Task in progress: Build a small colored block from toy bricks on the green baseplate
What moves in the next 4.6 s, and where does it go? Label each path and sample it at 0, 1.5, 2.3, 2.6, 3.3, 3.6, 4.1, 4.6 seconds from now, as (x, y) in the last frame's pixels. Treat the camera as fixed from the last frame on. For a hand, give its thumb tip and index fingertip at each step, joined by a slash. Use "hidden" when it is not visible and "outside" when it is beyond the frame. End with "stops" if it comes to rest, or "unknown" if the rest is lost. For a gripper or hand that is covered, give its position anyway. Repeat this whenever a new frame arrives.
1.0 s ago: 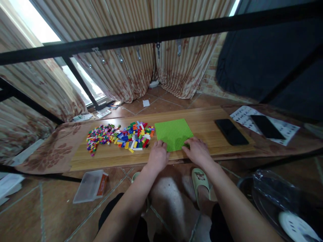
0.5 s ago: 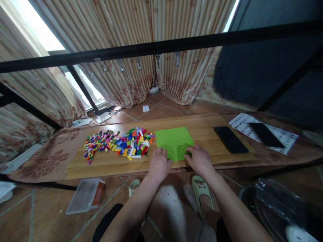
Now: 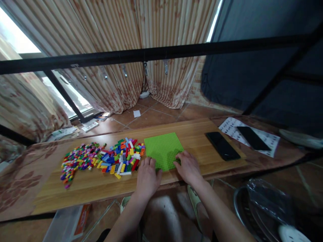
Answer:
yellow toy brick: hidden hidden (160, 156) (161, 155) (160, 151) (169, 147) (175, 161) (170, 151)
blue toy brick: hidden hidden hidden hidden (121, 152) (151, 156) (159, 164) (165, 150)
left hand: (160, 170)/(157, 164) (129, 154)/(130, 151) (130, 159)/(132, 152) (104, 166)/(108, 159) (122, 155)/(125, 154) (150, 158)/(152, 158) (156, 162)/(160, 167) (162, 149)/(165, 149)
right hand: (176, 162)/(176, 160) (160, 164)/(159, 165) (158, 157)/(160, 155) (159, 156)/(161, 153) (161, 151)/(162, 150) (168, 148)/(169, 146) (176, 159)/(175, 159) (172, 150)/(169, 148)

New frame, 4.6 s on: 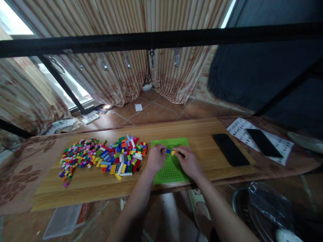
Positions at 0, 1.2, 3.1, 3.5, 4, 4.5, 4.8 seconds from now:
yellow toy brick: (174, 153) (174, 149) hidden (176, 150) (165, 150) stops
blue toy brick: (168, 151) (168, 151) (142, 165) stops
left hand: (165, 150)/(169, 150) (167, 153)/(169, 150) (173, 164)/(179, 161) (167, 166)/(166, 157) (162, 161)/(162, 152) stops
right hand: (176, 152)/(172, 150) (177, 151)/(172, 148) (165, 152)/(161, 148) (178, 151)/(177, 148) (168, 152)/(165, 149) stops

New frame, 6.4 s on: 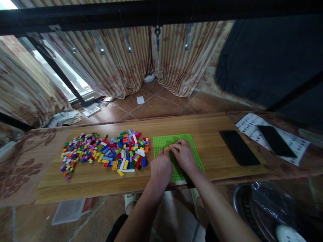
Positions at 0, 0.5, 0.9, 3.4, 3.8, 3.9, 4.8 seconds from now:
right hand: (170, 148)/(168, 148) (173, 146)/(170, 144) (181, 156)/(179, 148) unknown

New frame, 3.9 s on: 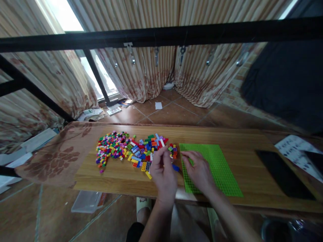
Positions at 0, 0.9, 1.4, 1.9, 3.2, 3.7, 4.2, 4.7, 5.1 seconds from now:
dark green toy brick: hidden (152, 139) (177, 137) (212, 159) (206, 155) stops
left hand: (168, 154)/(169, 149) (135, 148)/(135, 144) (149, 147)/(148, 143) (195, 161)/(196, 157) (196, 156)/(199, 154) (197, 156)/(199, 154) (202, 157)/(203, 153) (203, 163)/(203, 155) (203, 162)/(204, 155)
right hand: (185, 157)/(180, 153) (152, 139)/(152, 139) (180, 138)/(180, 137) (210, 161)/(208, 158) (209, 156)/(204, 155) (208, 156)/(203, 155) (209, 156)/(203, 155) (213, 151)/(209, 150) (208, 152)/(209, 153)

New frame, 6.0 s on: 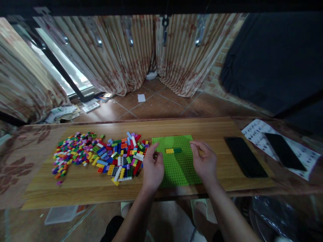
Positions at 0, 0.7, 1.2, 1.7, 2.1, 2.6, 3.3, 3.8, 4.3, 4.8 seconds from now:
long white toy brick: (126, 179) (126, 179) (126, 179) (126, 179) (126, 179) (126, 179) (126, 179) (124, 183) (128, 182) (170, 158)
left hand: (161, 153)/(160, 144) (129, 152)/(128, 146) (113, 151)/(110, 146) (103, 152)/(102, 148) (105, 152)/(103, 148) (103, 153)/(100, 149) (96, 155)/(94, 150) (95, 155)/(93, 151) (99, 154)/(97, 149) (146, 156)/(148, 152)
right hand: (193, 146)/(189, 144) (167, 166)/(168, 152) (157, 169)/(155, 159) (146, 171)/(145, 164) (143, 171)/(143, 165) (142, 173)/(142, 167) (136, 178)/(134, 174) (129, 184)/(129, 185) (133, 182)/(133, 187) (175, 161)/(171, 160)

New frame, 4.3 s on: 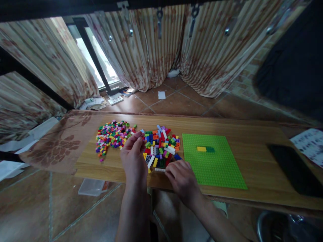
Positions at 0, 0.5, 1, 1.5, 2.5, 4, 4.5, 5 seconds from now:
long white toy brick: (160, 170) (204, 155) (208, 152) stops
left hand: (145, 138)/(142, 134) (184, 147)/(184, 144) (206, 159)/(205, 153) (210, 160)/(209, 153) (209, 161)/(207, 153) (216, 164)/(208, 153) (210, 165)/(206, 150) (209, 167)/(206, 151)
right hand: (167, 171)/(167, 175) (212, 158)/(207, 157) (221, 153)/(217, 151) (219, 152)/(215, 149) stops

